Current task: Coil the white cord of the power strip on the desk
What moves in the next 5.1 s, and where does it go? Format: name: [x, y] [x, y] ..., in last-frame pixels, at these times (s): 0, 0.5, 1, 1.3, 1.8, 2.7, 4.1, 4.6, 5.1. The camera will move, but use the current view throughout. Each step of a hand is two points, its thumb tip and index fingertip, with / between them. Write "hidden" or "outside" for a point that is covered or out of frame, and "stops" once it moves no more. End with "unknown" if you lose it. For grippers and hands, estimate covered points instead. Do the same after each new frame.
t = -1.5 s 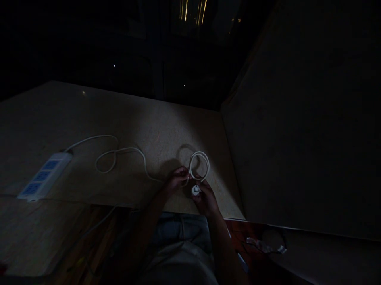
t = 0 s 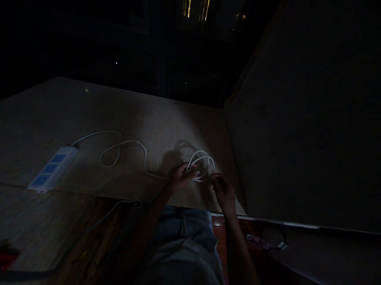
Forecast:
white power cord with plug: [198, 165] [203, 188] [202, 184] [206, 190] [214, 168] [198, 159] [200, 165] [215, 167] [242, 161]
left hand: [200, 173]/[196, 167] [215, 178]/[212, 178] [208, 157]/[203, 153] [207, 154]/[205, 156] [180, 154]/[178, 157] [189, 156]/[194, 153] [187, 155]/[192, 159] [181, 147]/[184, 144] [183, 154]/[178, 154]
right hand: [211, 177]/[211, 177] [207, 186]/[202, 168] [204, 162]/[201, 167] [196, 174]/[197, 178] [223, 152]/[220, 167] [220, 160]/[209, 159] [213, 163]/[210, 165] [232, 165]/[227, 171] [257, 162]/[252, 163]

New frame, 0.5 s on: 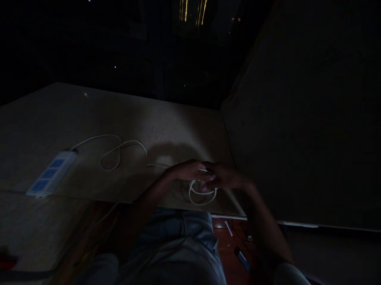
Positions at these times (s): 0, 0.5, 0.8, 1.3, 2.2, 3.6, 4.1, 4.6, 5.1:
white power cord with plug: [201, 190] [200, 186] [205, 192] [211, 170] [196, 161] [199, 167] [212, 168] [239, 162] [226, 159]
left hand: [213, 180]/[210, 180] [205, 159]/[201, 155] [204, 156]/[202, 158] [178, 156]/[176, 159] [187, 158]/[192, 156] [185, 157]/[191, 161] [180, 150]/[182, 146] [181, 157]/[177, 157] [177, 144]/[181, 149]
right hand: [205, 187]/[200, 170] [201, 163]/[199, 169] [194, 176]/[195, 180] [219, 153]/[217, 168] [217, 162]/[207, 161] [211, 165]/[208, 167] [229, 166]/[225, 172] [253, 162]/[248, 164] [241, 162]/[236, 164]

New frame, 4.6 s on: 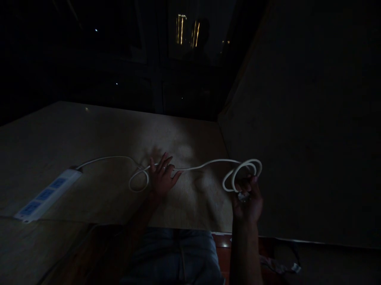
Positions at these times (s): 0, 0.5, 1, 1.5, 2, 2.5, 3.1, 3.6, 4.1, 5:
white power cord with plug: [239, 175] [227, 172] [196, 170] [192, 172] [185, 173] [178, 184] [176, 190] [183, 190] [182, 191] [185, 202]
left hand: [180, 171]/[176, 170] [177, 158]/[180, 163] [183, 169]/[184, 167] [188, 187]/[184, 172] [176, 173]/[176, 172] [162, 170]/[173, 178] [156, 173]/[171, 180] [168, 181]/[176, 183] [175, 180]/[177, 179] [181, 184]/[178, 194]
right hand: [253, 175]/[249, 177] [241, 175]/[237, 177] [206, 179]/[203, 183] unknown

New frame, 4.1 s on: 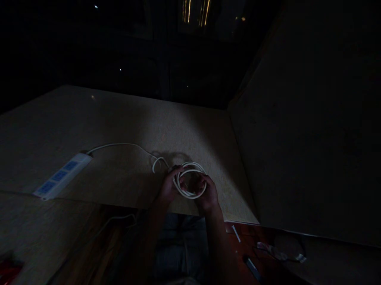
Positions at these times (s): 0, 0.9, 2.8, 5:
white power cord with plug: [190, 179] [194, 190] [226, 196] [227, 183]
left hand: [184, 168]/[185, 167] [190, 172]/[186, 182] [179, 164]/[172, 148] [158, 170]/[155, 169]
right hand: [201, 175]/[201, 180] [201, 184]/[198, 185] [223, 185]/[230, 183] [245, 175]/[245, 183]

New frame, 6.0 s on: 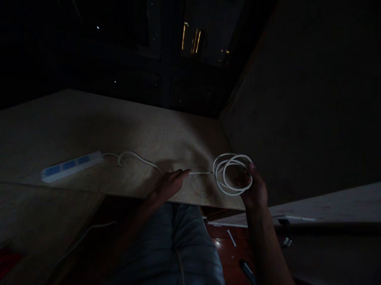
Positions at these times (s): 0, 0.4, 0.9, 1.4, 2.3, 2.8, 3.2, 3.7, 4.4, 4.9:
white power cord with plug: [230, 173] [231, 175] [232, 182] [230, 176] [200, 176] [201, 201] [203, 202] [205, 200] [205, 195] [201, 195]
left hand: [182, 179]/[191, 175] [189, 181]/[187, 189] [190, 186]/[188, 190] [187, 171]/[183, 177] [175, 167]/[177, 162] [182, 181]/[184, 185] [193, 196]/[194, 189] [196, 185]/[195, 188] [192, 181]/[195, 181] [185, 172]/[188, 170]
right hand: [250, 164]/[248, 170] [246, 164]/[246, 172] [249, 170]/[247, 176] [251, 169]/[247, 175] [219, 176]/[212, 186] [219, 189]/[218, 200] [220, 188]/[221, 201] [224, 188]/[223, 198] [223, 186]/[222, 195] [218, 186]/[218, 196]

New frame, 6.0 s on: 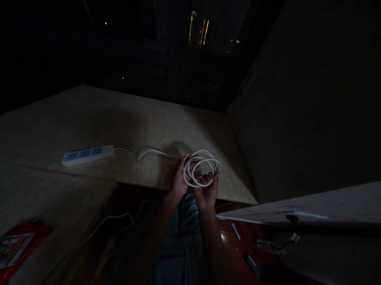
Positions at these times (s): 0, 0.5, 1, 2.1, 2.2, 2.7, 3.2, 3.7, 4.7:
white power cord with plug: [200, 169] [202, 163] [196, 158] [202, 157] [203, 158] [200, 168] [194, 186] [198, 176] [212, 167]
left hand: [184, 155]/[194, 157] [209, 171]/[200, 158] [199, 151]/[197, 150] [208, 166]/[203, 146] [207, 164]/[203, 148] [199, 169]/[202, 163] [207, 178]/[207, 168] [218, 150]/[207, 157] [184, 159]/[187, 157]
right hand: [218, 172]/[210, 176] [211, 170]/[198, 168] [202, 170]/[196, 168] [193, 171]/[194, 165] [191, 173]/[192, 167] [203, 176]/[215, 156] [202, 186]/[197, 159] [201, 167]/[200, 165] [221, 161]/[223, 164]

